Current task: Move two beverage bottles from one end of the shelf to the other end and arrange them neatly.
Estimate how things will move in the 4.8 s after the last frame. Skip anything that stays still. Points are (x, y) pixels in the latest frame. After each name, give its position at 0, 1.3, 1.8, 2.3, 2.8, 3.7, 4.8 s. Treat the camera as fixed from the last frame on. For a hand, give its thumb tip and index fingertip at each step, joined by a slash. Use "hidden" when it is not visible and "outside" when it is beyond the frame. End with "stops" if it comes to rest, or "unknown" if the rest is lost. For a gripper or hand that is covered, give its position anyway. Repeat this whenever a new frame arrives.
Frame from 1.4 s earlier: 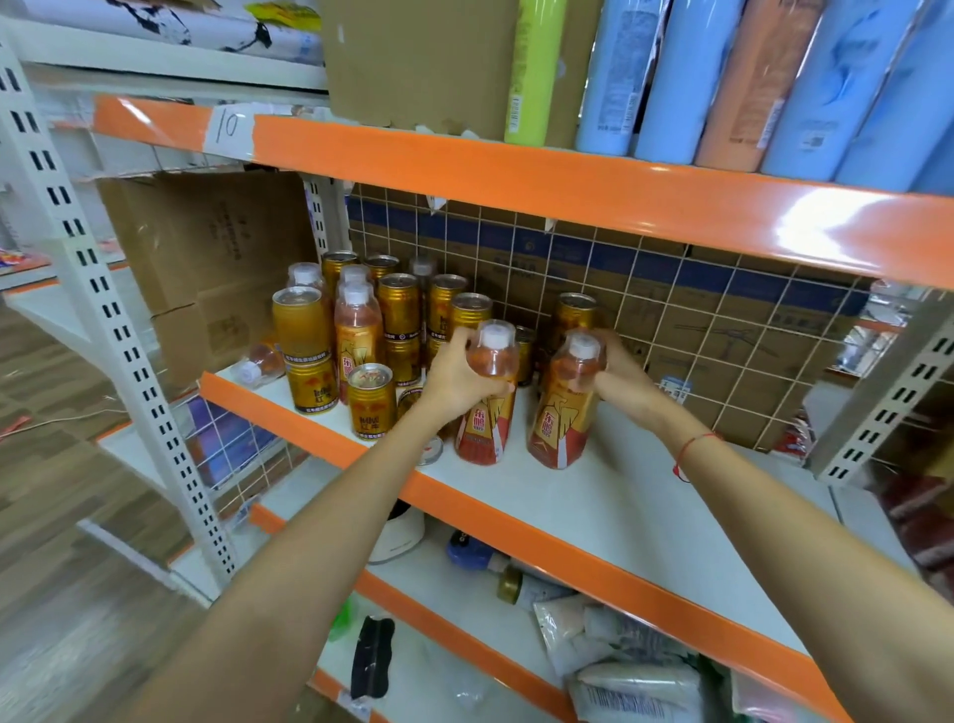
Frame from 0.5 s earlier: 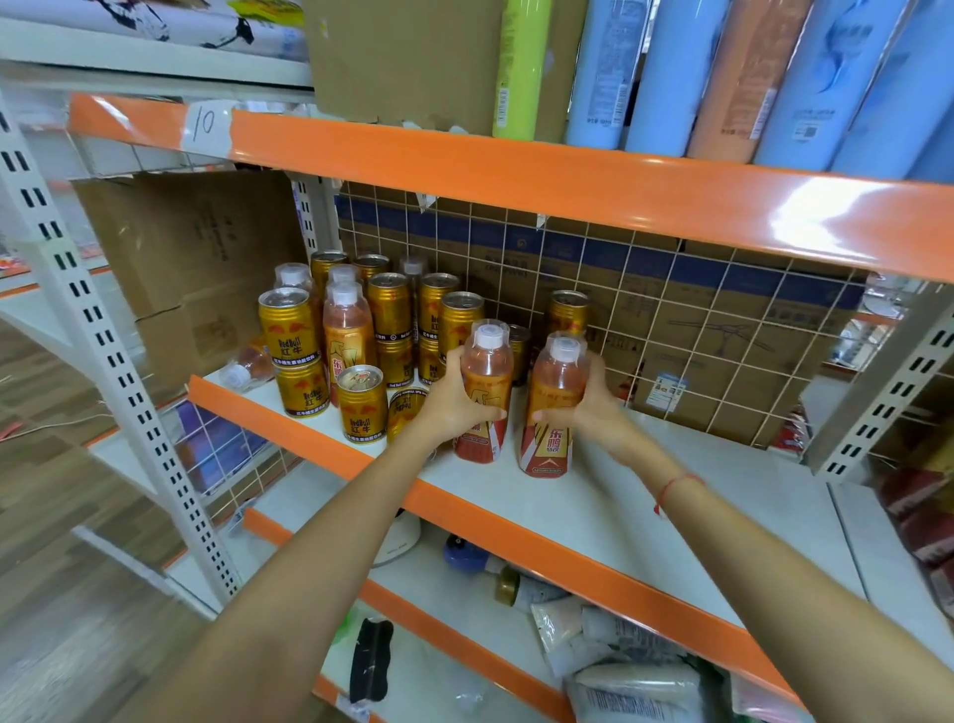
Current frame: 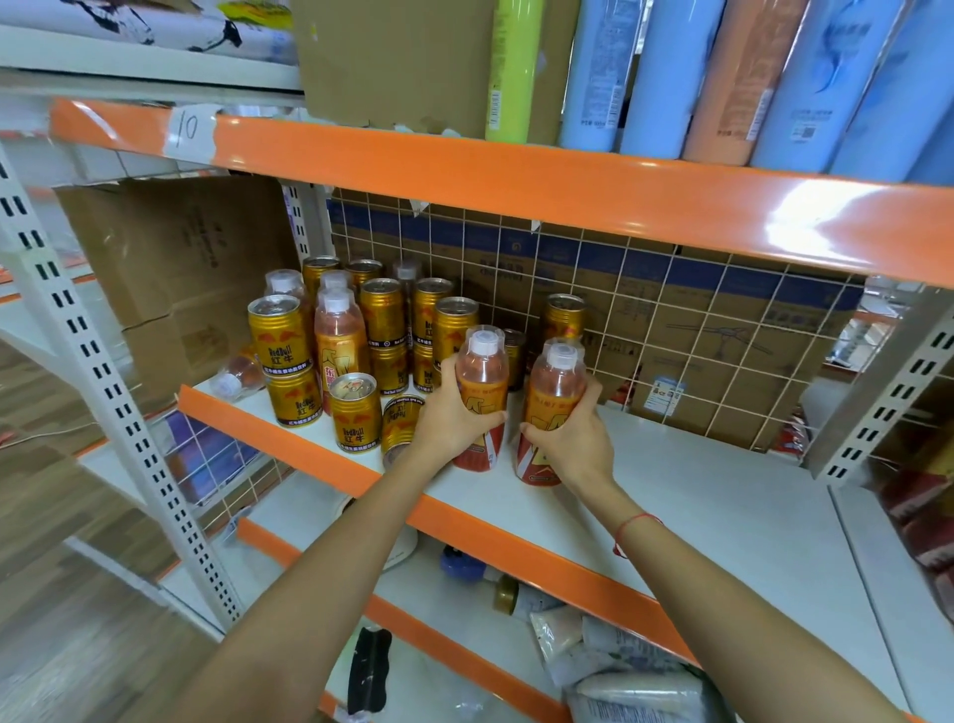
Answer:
orange drink bottle with white cap: (480, 400) (911, 610) outside outside outside outside outside
orange drink bottle with white cap: (552, 413) outside outside outside outside outside outside
left hand: (507, 412)/(464, 355) outside/(887, 511) outside outside outside outside outside
right hand: (522, 419)/(578, 377) outside outside outside outside outside outside

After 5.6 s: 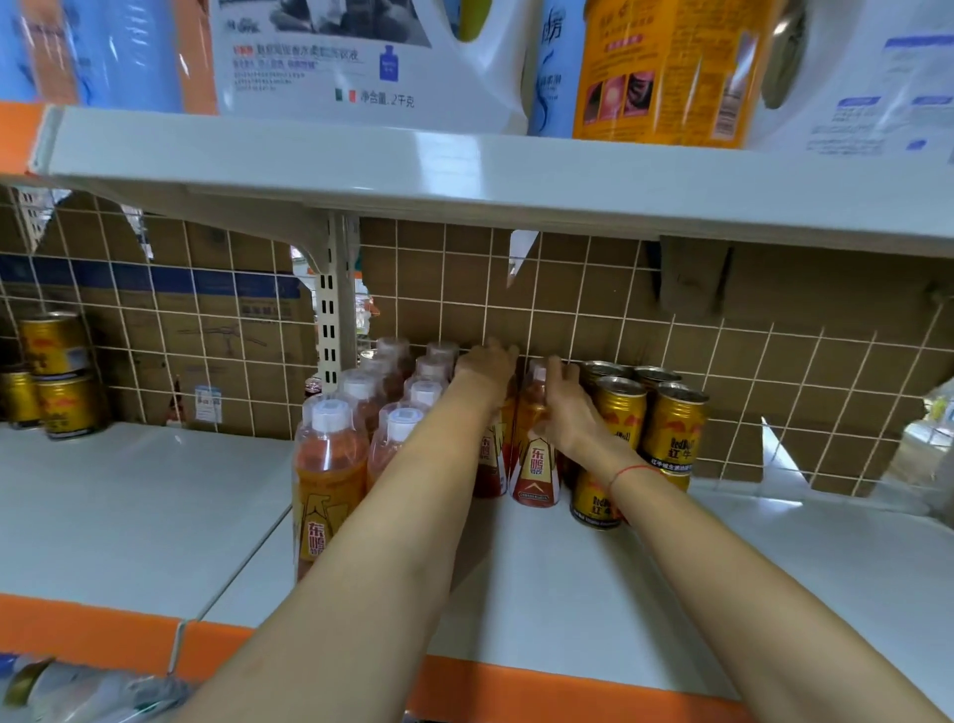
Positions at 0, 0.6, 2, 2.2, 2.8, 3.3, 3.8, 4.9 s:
orange drink bottle with white cap: (493, 440) (494, 439) (497, 433) (498, 433) (499, 437) (494, 383) stops
orange drink bottle with white cap: (537, 438) (538, 439) (535, 434) (535, 433) (536, 431) (541, 414) (541, 414) hidden
left hand: (489, 408)/(508, 353) (488, 410)/(506, 350) (499, 386)/(508, 344) (497, 387)/(507, 345) (504, 391)/(511, 337) (516, 424)/(516, 348) (505, 495)/(491, 397) outside
right hand: (538, 428)/(543, 365) (544, 433)/(532, 358) (542, 427)/(534, 354) (542, 427)/(535, 355) (530, 400)/(534, 349) (548, 432)/(561, 359) (549, 510)/(561, 418) outside

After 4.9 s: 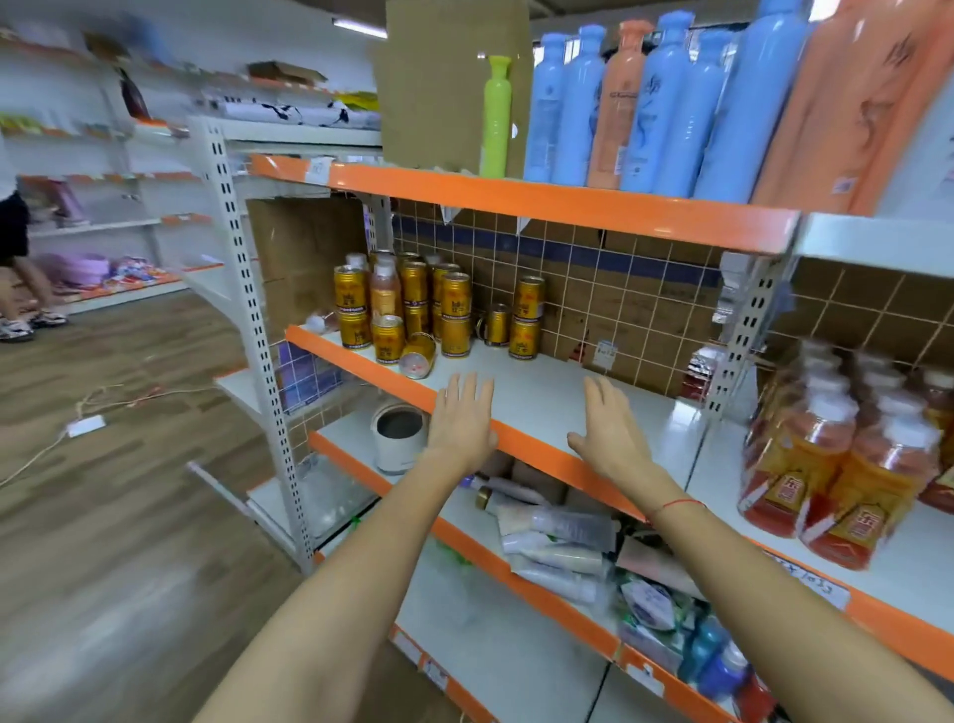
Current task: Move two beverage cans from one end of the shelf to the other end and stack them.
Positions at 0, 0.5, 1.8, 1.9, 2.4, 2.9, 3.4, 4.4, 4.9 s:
gold Red Bull can: (389, 338) (389, 338) (382, 329) (383, 330) (385, 332) (386, 330) (429, 307) (481, 356) (481, 356)
gold Red Bull can: (456, 294) (456, 294) (456, 294) (456, 294) (454, 296) (458, 299) (503, 314) (533, 373) (531, 373)
left hand: (493, 426)/(486, 371) (436, 395)/(429, 350) (393, 340)/(381, 311) (396, 343)/(382, 315) (402, 344)/(388, 320) (403, 341)/(388, 316) (446, 321)/(439, 292) (498, 366)/(501, 338) (492, 374)/(500, 345)
right hand: (571, 430)/(592, 374) (503, 391)/(512, 353) (452, 319)/(477, 289) (445, 312)/(465, 284) (442, 308)/(464, 273) (441, 306)/(467, 286) (484, 319)/(515, 297) (520, 371)/(541, 350) (518, 381)/(534, 346)

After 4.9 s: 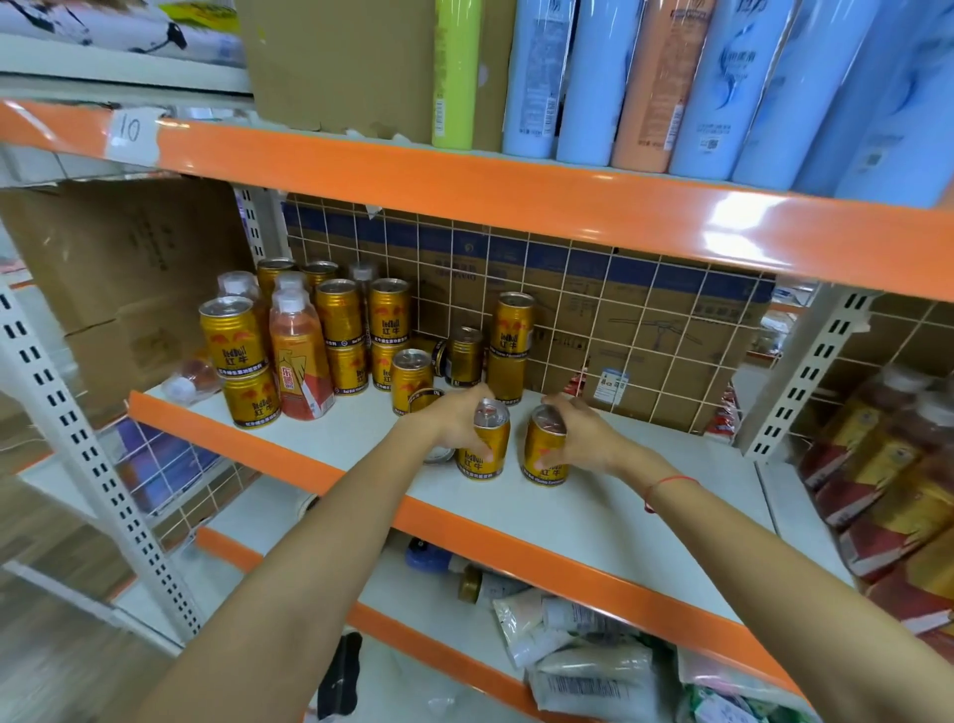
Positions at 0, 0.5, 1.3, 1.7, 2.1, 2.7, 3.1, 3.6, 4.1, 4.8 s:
gold Red Bull can: (483, 440) (505, 457) outside outside outside outside outside outside outside outside
gold Red Bull can: (547, 444) (593, 471) outside outside outside outside outside outside outside outside
left hand: (495, 458)/(493, 403) (519, 474)/(512, 414) outside/(917, 665) outside outside outside outside outside outside outside
right hand: (535, 464)/(542, 400) (579, 487)/(596, 419) outside outside outside outside outside outside outside outside

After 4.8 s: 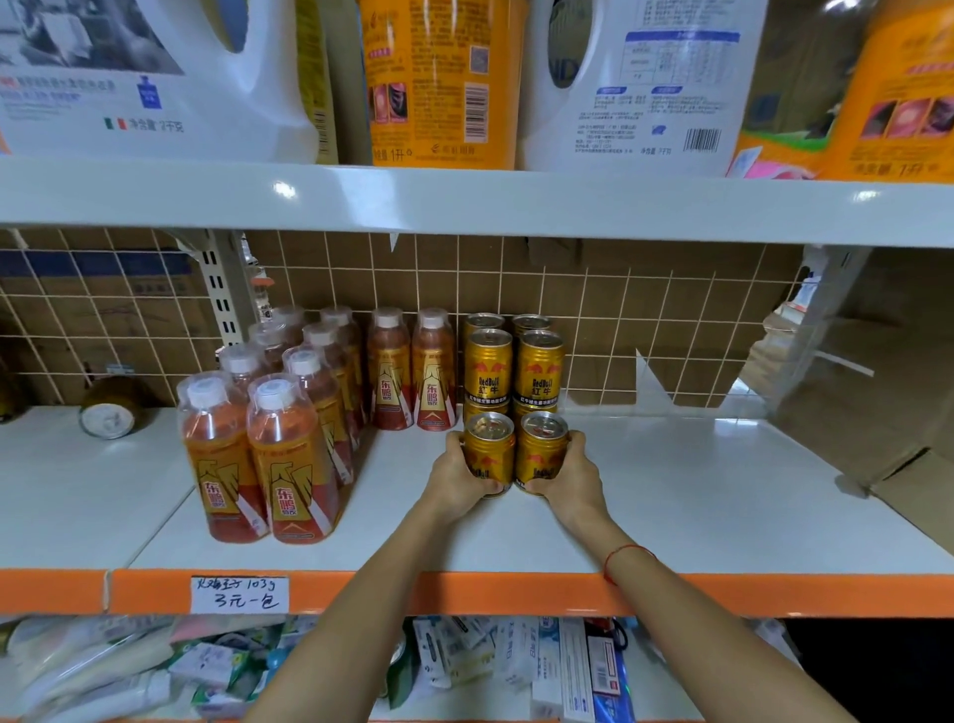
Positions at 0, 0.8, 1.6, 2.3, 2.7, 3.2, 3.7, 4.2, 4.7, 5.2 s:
left hand: (504, 484)/(472, 441) (509, 478)/(470, 438) (514, 478)/(472, 432) (394, 477)/(355, 436) (114, 602)/(41, 556) outside outside outside outside outside
right hand: (520, 482)/(555, 442) (518, 480)/(554, 439) (518, 479)/(554, 432) (474, 471)/(501, 411) (240, 556)/(282, 463) outside outside outside outside outside

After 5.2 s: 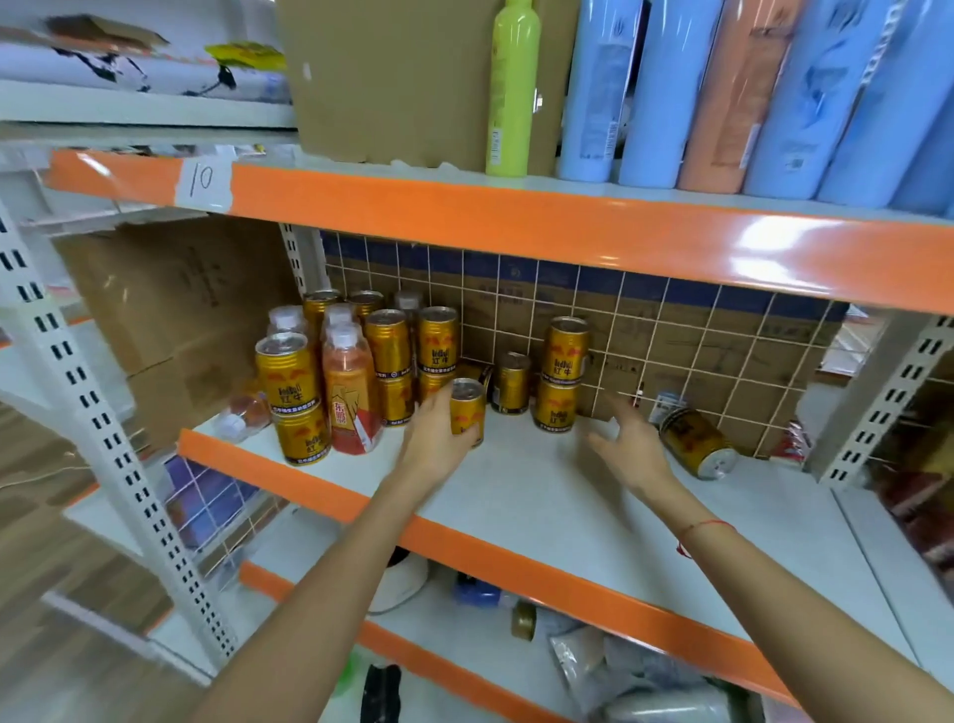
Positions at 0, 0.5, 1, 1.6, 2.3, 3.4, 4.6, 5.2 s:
gold Red Bull can: (465, 411) (467, 412) (464, 411) (476, 417) (505, 446) (563, 487) outside outside
gold Red Bull can: (565, 350) (565, 350) (563, 350) (570, 354) (582, 457) (665, 512) hidden outside
left hand: (478, 429)/(460, 389) (485, 404)/(459, 361) (485, 410)/(458, 365) (496, 425)/(474, 381) (529, 459)/(505, 405) (593, 507)/(571, 444) outside outside
right hand: (586, 430)/(600, 395) (559, 380)/(578, 355) (543, 358)/(576, 336) (550, 362)/(579, 337) (565, 471)/(598, 430) (645, 521)/(672, 452) unknown

